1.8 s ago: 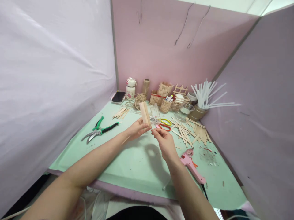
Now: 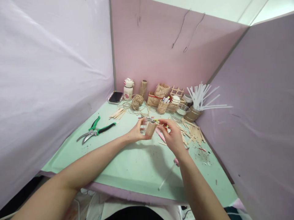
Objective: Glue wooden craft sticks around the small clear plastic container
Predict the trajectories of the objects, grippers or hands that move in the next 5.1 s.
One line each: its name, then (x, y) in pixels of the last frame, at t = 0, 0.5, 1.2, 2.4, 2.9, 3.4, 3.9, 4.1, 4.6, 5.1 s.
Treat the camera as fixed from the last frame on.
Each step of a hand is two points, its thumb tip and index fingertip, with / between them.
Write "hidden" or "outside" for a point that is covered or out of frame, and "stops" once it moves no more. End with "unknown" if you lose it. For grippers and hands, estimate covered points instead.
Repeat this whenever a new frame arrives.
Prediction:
clear plastic container with craft sticks attached: (150, 128) (148, 135) (148, 136) (148, 136) (149, 137) stops
left hand: (152, 139)/(148, 118) (146, 144)/(149, 121) (148, 145)/(149, 122) (148, 144)/(150, 118) (151, 136)/(152, 134) (151, 135)/(151, 135) (150, 137)/(152, 134) (150, 136)/(152, 134) (150, 136)/(150, 136) (149, 135)/(149, 135)
right hand: (160, 126)/(158, 123) (154, 132)/(152, 133) (154, 133)/(153, 134) (155, 134)/(154, 131) (154, 135)/(153, 135) (154, 134)/(154, 135) (155, 134)/(153, 134) (155, 134)/(153, 132) (155, 133)/(154, 133) (187, 163)/(192, 158)

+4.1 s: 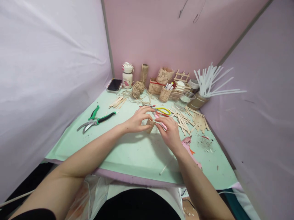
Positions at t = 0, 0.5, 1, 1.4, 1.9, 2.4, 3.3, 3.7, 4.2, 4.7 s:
pink hot glue gun: (188, 147) (188, 147) (188, 147) (191, 149) (162, 152) (160, 146) stops
left hand: (151, 125)/(153, 123) (151, 124)/(151, 124) (150, 123)/(150, 124) (149, 124)/(151, 124) (152, 125)/(152, 126) (157, 123)/(156, 126) stops
right hand: (156, 123)/(154, 121) (156, 122)/(154, 122) (188, 150)/(194, 145) (189, 150)/(191, 148) (170, 158)/(165, 149) (168, 155)/(164, 150) (166, 154)/(163, 148) stops

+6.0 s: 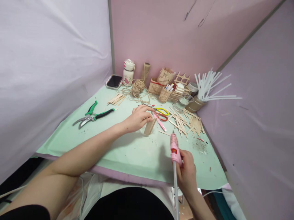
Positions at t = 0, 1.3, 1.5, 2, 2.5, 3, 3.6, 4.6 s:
pink hot glue gun: (175, 150) (187, 146) stops
left hand: (152, 118)/(151, 122) (153, 124)/(152, 126) (153, 124)/(152, 126) (153, 124)/(152, 126) (154, 125)/(153, 126) (146, 133)/(152, 125) (147, 131)/(148, 127) (152, 126)/(151, 126)
right hand: (174, 157)/(175, 151) (154, 125)/(154, 126) (155, 125)/(154, 126) (155, 125)/(154, 126) (156, 125)/(154, 126) (154, 140)/(151, 139) (151, 141)/(147, 136) (155, 124)/(154, 125)

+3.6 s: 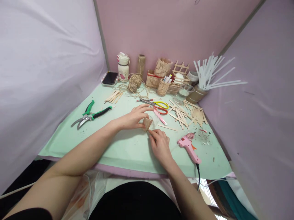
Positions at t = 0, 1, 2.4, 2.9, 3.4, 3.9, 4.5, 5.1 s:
clear plastic container with craft sticks attached: (149, 123) (147, 124) (147, 124) (146, 122) (143, 122) (143, 121) (144, 119) (142, 117)
left hand: (145, 127)/(147, 123) (149, 121)/(149, 121) (149, 123)/(152, 114) (142, 129)/(145, 102) (140, 124)/(143, 112) (141, 128)/(142, 121) (137, 119)/(143, 110) (139, 110)/(141, 106)
right hand: (151, 136)/(147, 131) (153, 119)/(152, 120) (156, 119)/(152, 117) (155, 122)/(154, 123) (147, 124)/(148, 124) (146, 123)/(147, 124) (143, 120)/(144, 121) (141, 121)/(140, 120)

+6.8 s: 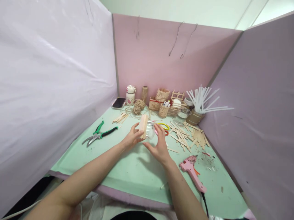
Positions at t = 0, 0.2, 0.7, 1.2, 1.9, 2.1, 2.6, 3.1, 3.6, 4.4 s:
clear plastic container with craft sticks attached: (147, 128) (148, 128) (147, 128) (148, 133) (145, 139) (143, 139) (142, 140) (141, 142) (140, 142) (146, 147)
left hand: (144, 130)/(140, 123) (145, 131)/(138, 122) (146, 133)/(138, 122) (148, 142)/(139, 120) (141, 147)/(144, 123) (137, 143)/(142, 123) (140, 151)/(145, 127) (137, 155)/(148, 133) unknown
right hand: (145, 141)/(154, 124) (146, 139)/(154, 125) (147, 140)/(153, 126) (150, 139)/(160, 125) (145, 143)/(156, 126) (145, 146)/(151, 129) (145, 144)/(144, 142) (140, 148)/(138, 146) (140, 152)/(134, 146) (185, 162)/(183, 157)

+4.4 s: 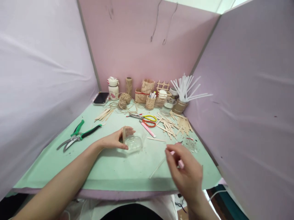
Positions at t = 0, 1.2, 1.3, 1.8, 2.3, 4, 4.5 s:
pink hot glue gun: (180, 162) (180, 162) (180, 162) (180, 162) (180, 162) (178, 154) (190, 150)
wooden craft stick: hidden hidden hidden (172, 114) (162, 126) (124, 148) (126, 150)
left hand: (128, 150)/(133, 129) (119, 119)/(119, 122) (119, 119)/(119, 122) (120, 120)/(119, 122) (119, 128)/(121, 128) (121, 145)/(121, 145) (124, 144)/(124, 144)
right hand: (168, 153)/(167, 148) (164, 119)/(165, 116) unknown

